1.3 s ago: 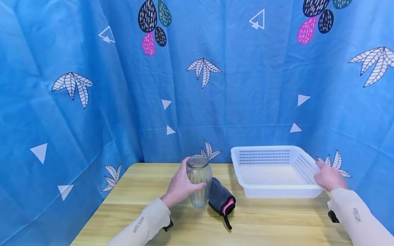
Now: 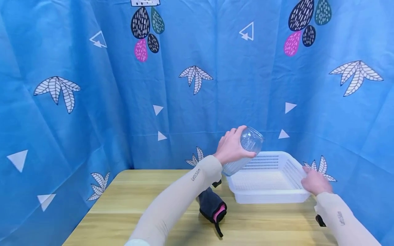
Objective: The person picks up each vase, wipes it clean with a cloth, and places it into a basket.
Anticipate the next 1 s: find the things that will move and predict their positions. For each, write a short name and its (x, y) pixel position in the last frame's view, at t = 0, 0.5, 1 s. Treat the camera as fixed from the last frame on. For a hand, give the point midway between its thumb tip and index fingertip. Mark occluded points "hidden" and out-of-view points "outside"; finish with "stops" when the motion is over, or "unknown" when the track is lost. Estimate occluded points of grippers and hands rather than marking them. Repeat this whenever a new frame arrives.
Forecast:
clear ribbed glass vase: (243, 152) (257, 155) (260, 167)
left hand: (250, 141) (266, 150) (267, 162)

